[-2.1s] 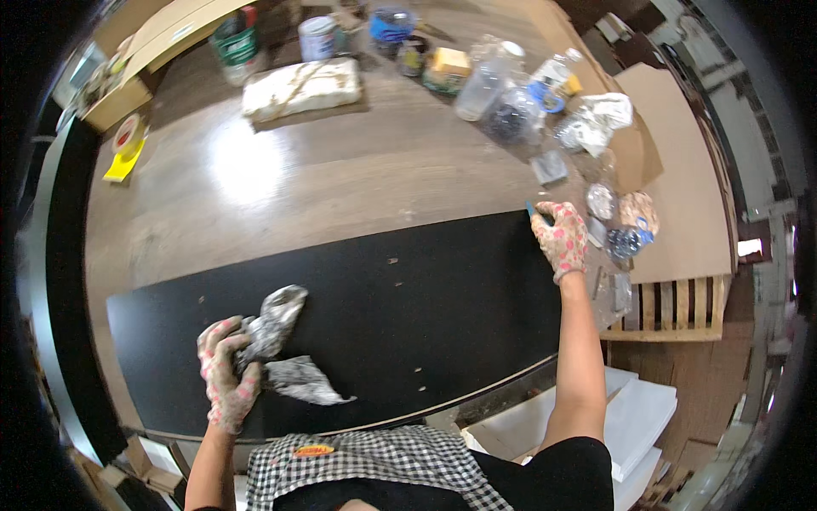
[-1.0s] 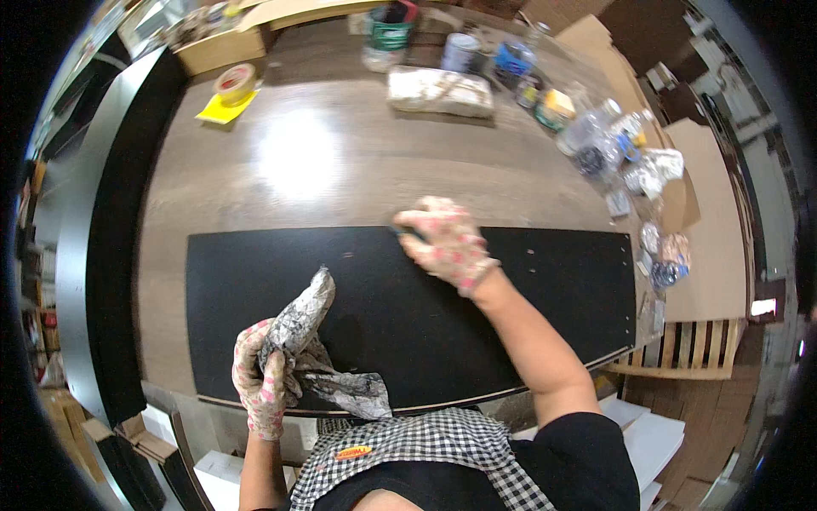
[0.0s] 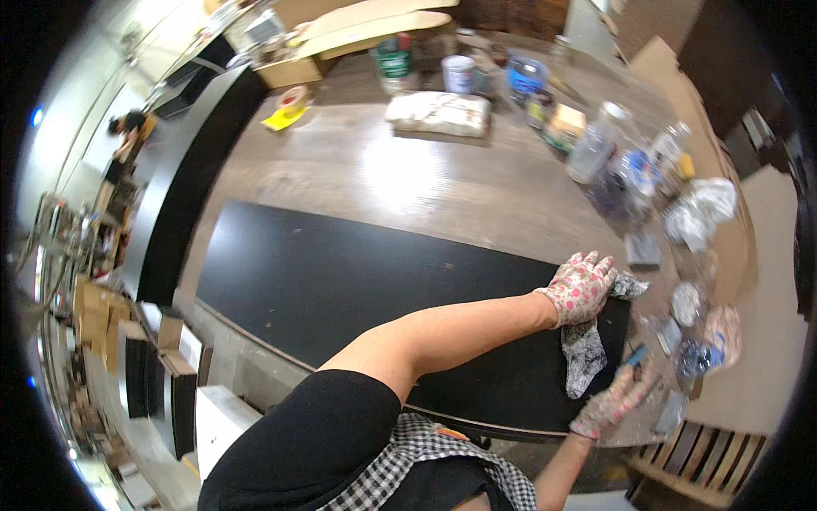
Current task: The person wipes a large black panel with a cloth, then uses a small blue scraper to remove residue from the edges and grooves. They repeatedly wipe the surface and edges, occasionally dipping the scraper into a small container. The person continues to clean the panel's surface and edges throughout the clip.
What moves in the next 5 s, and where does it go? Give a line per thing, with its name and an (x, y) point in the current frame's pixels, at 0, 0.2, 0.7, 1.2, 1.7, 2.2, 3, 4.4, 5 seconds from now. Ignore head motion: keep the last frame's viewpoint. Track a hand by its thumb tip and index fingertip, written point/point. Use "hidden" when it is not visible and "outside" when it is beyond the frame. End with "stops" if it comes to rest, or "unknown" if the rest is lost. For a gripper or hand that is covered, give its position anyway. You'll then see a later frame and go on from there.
stained grey cloth: (590, 330) (461, 288) (221, 201) (219, 228) (289, 232) (438, 212) (532, 255) (503, 222) (504, 220)
small blue scraper block: (636, 356) (645, 360) (672, 356) (658, 345) (653, 344) (642, 403) (605, 402) (619, 350) (606, 419)
left hand: (600, 300)/(609, 272) (461, 249)/(465, 221) (198, 192)/(202, 183) (225, 246)/(225, 236) (309, 273)/(303, 240) (437, 254)/(448, 221) (511, 299)/(532, 267) (484, 255)/(497, 228) (479, 247)/(493, 221)
right hand: (628, 368)/(649, 360) (645, 366)/(663, 363) (670, 359)/(682, 358) (659, 362)/(674, 357) (657, 347)/(672, 344) (642, 415)/(659, 409) (593, 416)/(614, 404) (616, 367)/(625, 350) (595, 436)/(615, 418)

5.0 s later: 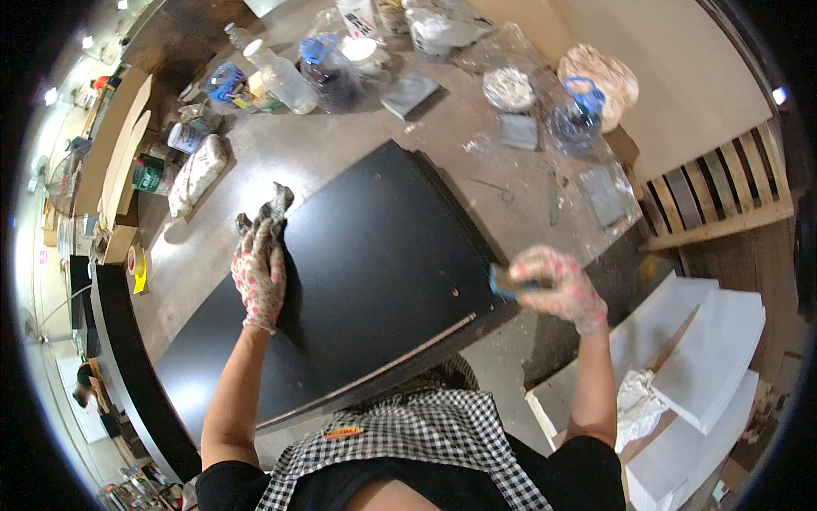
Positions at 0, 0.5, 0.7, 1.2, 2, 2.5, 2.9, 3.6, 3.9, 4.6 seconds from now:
stained grey cloth: (271, 212) (270, 204) (272, 206) (482, 252) (426, 398) (353, 427) (297, 440) (289, 443) (300, 439) (367, 423)
small blue scraper block: (509, 282) (509, 284) (518, 309) (564, 330) (457, 348) (331, 406) (239, 440) (261, 439) (258, 428) (498, 327)
left hand: (274, 249)/(264, 221) (270, 239)/(262, 215) (270, 244)/(263, 217) (488, 332)/(521, 305) (401, 412)/(424, 400) (337, 440)/(351, 427) (308, 460)/(309, 449) (289, 460)/(287, 442) (291, 453)/(298, 440) (347, 437)/(360, 423)
right hand: (520, 305)/(515, 275) (512, 306)/(516, 280) (526, 329)/(528, 308) (560, 348)/(577, 328) (451, 356)/(464, 334) (336, 413)/(327, 400) (250, 444)/(229, 434) (268, 440)/(248, 431) (271, 436)/(253, 428) (494, 334)/(499, 315)

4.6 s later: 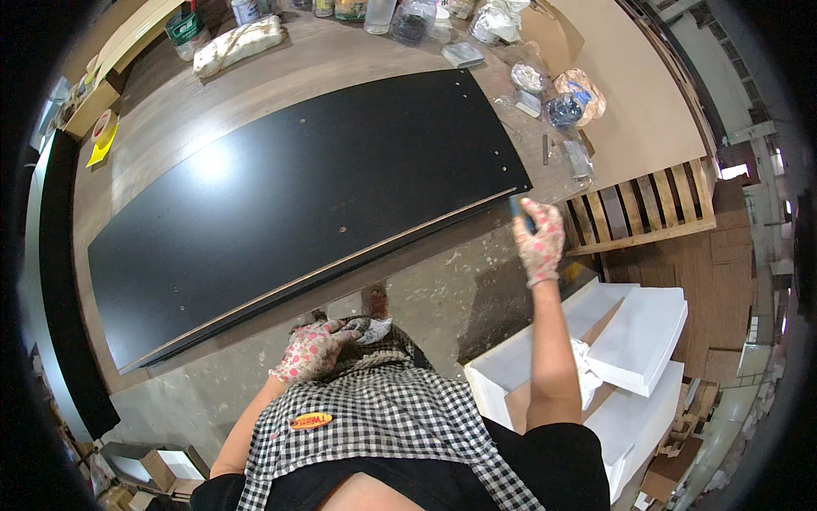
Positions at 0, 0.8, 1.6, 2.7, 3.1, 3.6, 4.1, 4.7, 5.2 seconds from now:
stained grey cloth: (364, 331) (341, 332) (248, 376) (328, 226) (490, 174) (259, 274) (135, 365) (292, 209) (429, 171)
small blue scraper block: (521, 212) (388, 235) (122, 370) (533, 144) (449, 110) (471, 107) (504, 111) (503, 113) (489, 108)
left hand: (335, 351)/(355, 331) (319, 359)/(333, 336) (248, 412)/(247, 383) (310, 247)/(295, 215) (505, 220)/(520, 189) (260, 295)/(247, 274) (111, 379)/(110, 377) (309, 230)/(283, 173) (426, 186)/(432, 140)
right hand: (517, 219)/(524, 200) (408, 246)/(390, 240) (131, 360)/(128, 362) (539, 155)/(534, 134) (461, 110)/(442, 97) (481, 110)/(468, 96) (509, 99)/(504, 93) (506, 95)/(502, 91) (493, 102)/(493, 94)

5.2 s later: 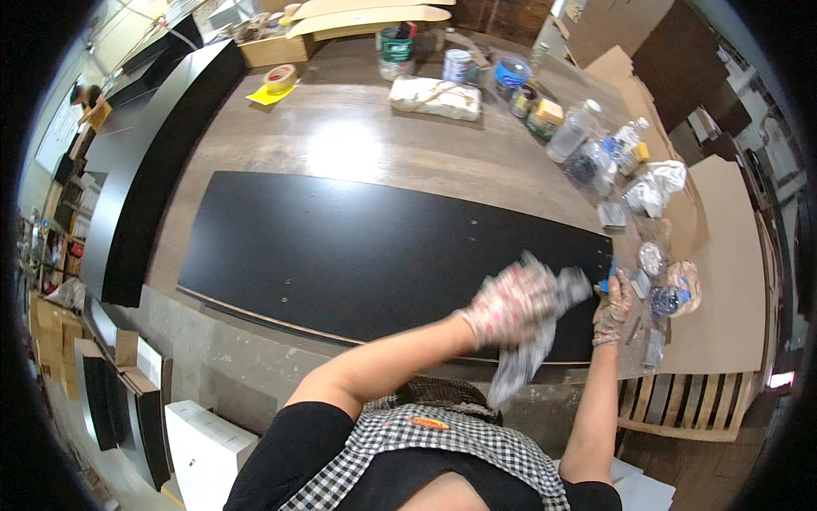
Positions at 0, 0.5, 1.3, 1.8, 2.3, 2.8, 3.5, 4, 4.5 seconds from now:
stained grey cloth: (541, 319) (576, 299) (476, 285) (526, 293) (591, 327) (450, 315) (457, 318) stops
small blue scraper block: (608, 278) (603, 276) (651, 260) stops
thin metal pick tool: (617, 301) (617, 301) (617, 301) (606, 292) (639, 291) (619, 322) (591, 360) stops
left hand: (532, 329)/(557, 296) (569, 295)/(580, 263) (463, 295)/(454, 267) (511, 299)/(512, 266) (574, 349)/(582, 320) (435, 326)/(417, 312) stops
right hand: (614, 277)/(616, 268) (617, 287)/(611, 271) (616, 293)/(619, 288) (604, 300)/(606, 297) (629, 294)/(620, 295) (616, 360)/(607, 355) (592, 353)/(590, 350) (596, 358)/(593, 355) (595, 352)/(587, 349)

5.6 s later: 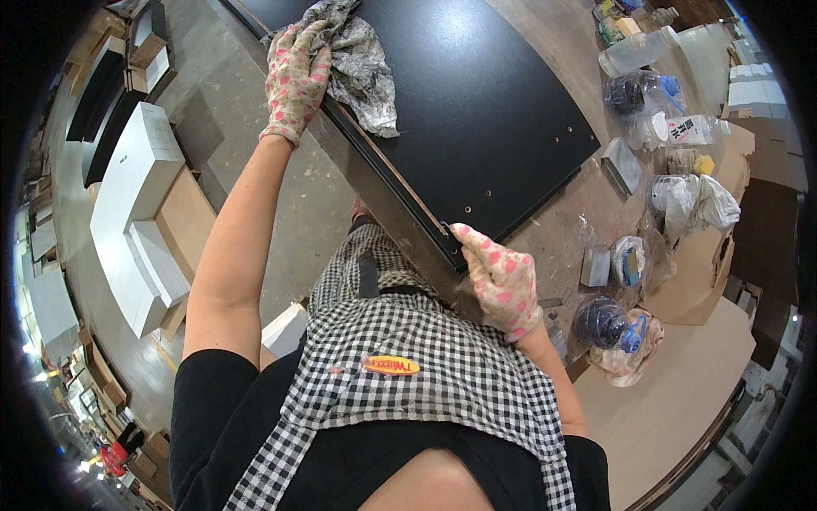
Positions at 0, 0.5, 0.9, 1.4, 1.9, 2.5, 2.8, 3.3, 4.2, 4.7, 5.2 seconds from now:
stained grey cloth: (355, 64) (356, 63) (357, 63) (357, 60) (354, 63) (461, 197) (309, 114) (414, 133) (427, 127) (439, 118) (443, 119)
thin metal pick tool: (447, 226) (442, 230) (451, 241) (453, 236) (459, 243) (518, 204) (563, 223) (507, 251) (503, 238) (500, 231) (489, 215)
long black grooved panel: (428, 79) (428, 79) (428, 79) (428, 79) (428, 79) (428, 79) (428, 79) (425, 64) (444, 57) (458, 51) (461, 58)
long black grooved panel: hidden hidden hidden hidden hidden hidden hidden (324, 94) (330, 81) (352, 85) (363, 90)
right hand: (467, 259)/(459, 228) (455, 281)/(446, 235) (469, 286)/(453, 243) (479, 259)/(466, 234) (486, 267)/(475, 247) (535, 236)/(528, 212) (555, 249)/(547, 219) (508, 271)/(500, 260) (462, 288)/(463, 277) (499, 272)/(504, 238) (498, 262)/(497, 218)

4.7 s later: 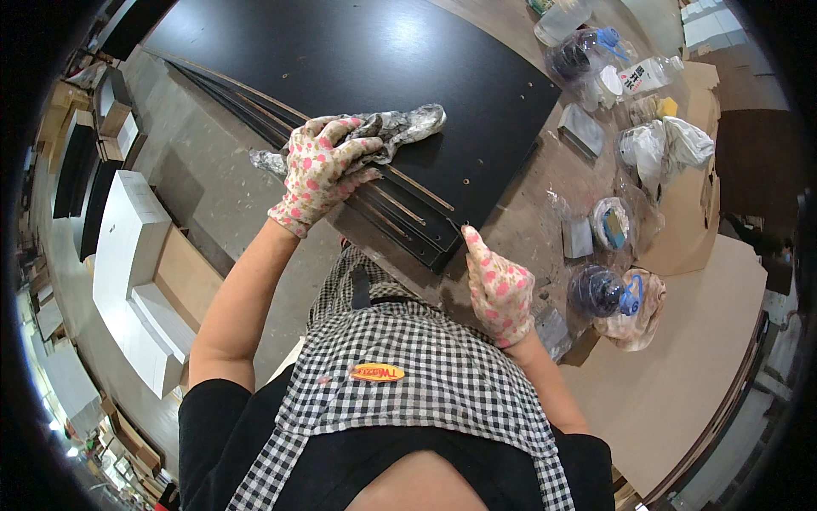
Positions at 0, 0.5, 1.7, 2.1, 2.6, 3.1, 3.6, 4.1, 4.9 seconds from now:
stained grey cloth: (383, 132) (386, 131) (468, 216) (371, 117) (370, 121) (370, 122) (375, 116) stops
thin metal pick tool: (465, 225) (451, 212) (530, 206) (431, 225) (429, 217) (439, 223) (433, 220) (432, 215) (443, 220)
left hand: (366, 175)/(375, 141) (368, 175)/(373, 142) (441, 229)/(464, 211) (359, 169)/(365, 129) (363, 161)/(367, 128) (360, 160)/(364, 130) (373, 151)/(371, 121) (367, 154)/(367, 120) (366, 155)/(366, 122)
right hand: (474, 265)/(468, 230) (471, 255)/(459, 213) (526, 242)/(530, 208) (469, 260)/(449, 227) (473, 244)/(443, 214) (476, 252)/(455, 223) (467, 250)/(449, 217) (476, 245)/(448, 211) (466, 255)/(452, 217)

